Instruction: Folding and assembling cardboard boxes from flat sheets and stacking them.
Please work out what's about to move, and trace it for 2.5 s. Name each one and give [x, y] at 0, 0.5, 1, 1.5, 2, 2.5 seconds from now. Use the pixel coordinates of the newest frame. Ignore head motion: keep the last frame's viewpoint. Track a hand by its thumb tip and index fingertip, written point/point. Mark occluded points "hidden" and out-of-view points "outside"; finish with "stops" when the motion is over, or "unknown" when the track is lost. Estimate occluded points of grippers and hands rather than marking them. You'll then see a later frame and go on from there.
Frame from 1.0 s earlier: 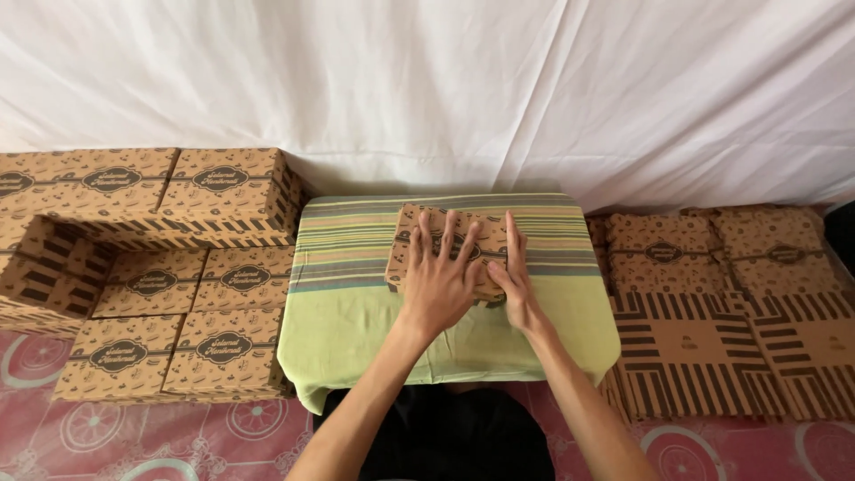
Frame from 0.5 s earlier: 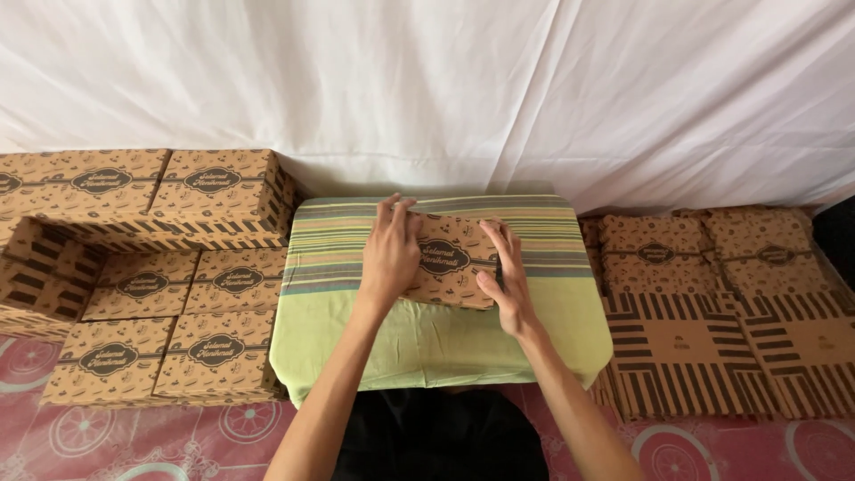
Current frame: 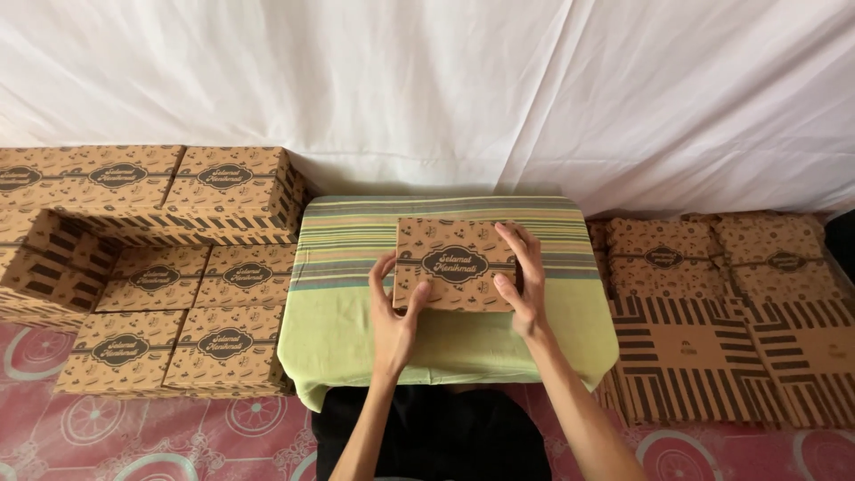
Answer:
brown printed cardboard box: [456, 265] [253, 261] [156, 283] [142, 272] [124, 264] [123, 258]
left hand: [430, 283]/[394, 252] [190, 292]/[216, 282] [62, 300]/[55, 309] [190, 294]/[163, 282] [180, 287]/[148, 276] [277, 255]/[262, 244]
right hand: [491, 278]/[495, 224] [492, 270]/[494, 228] [486, 277]/[482, 249] stops

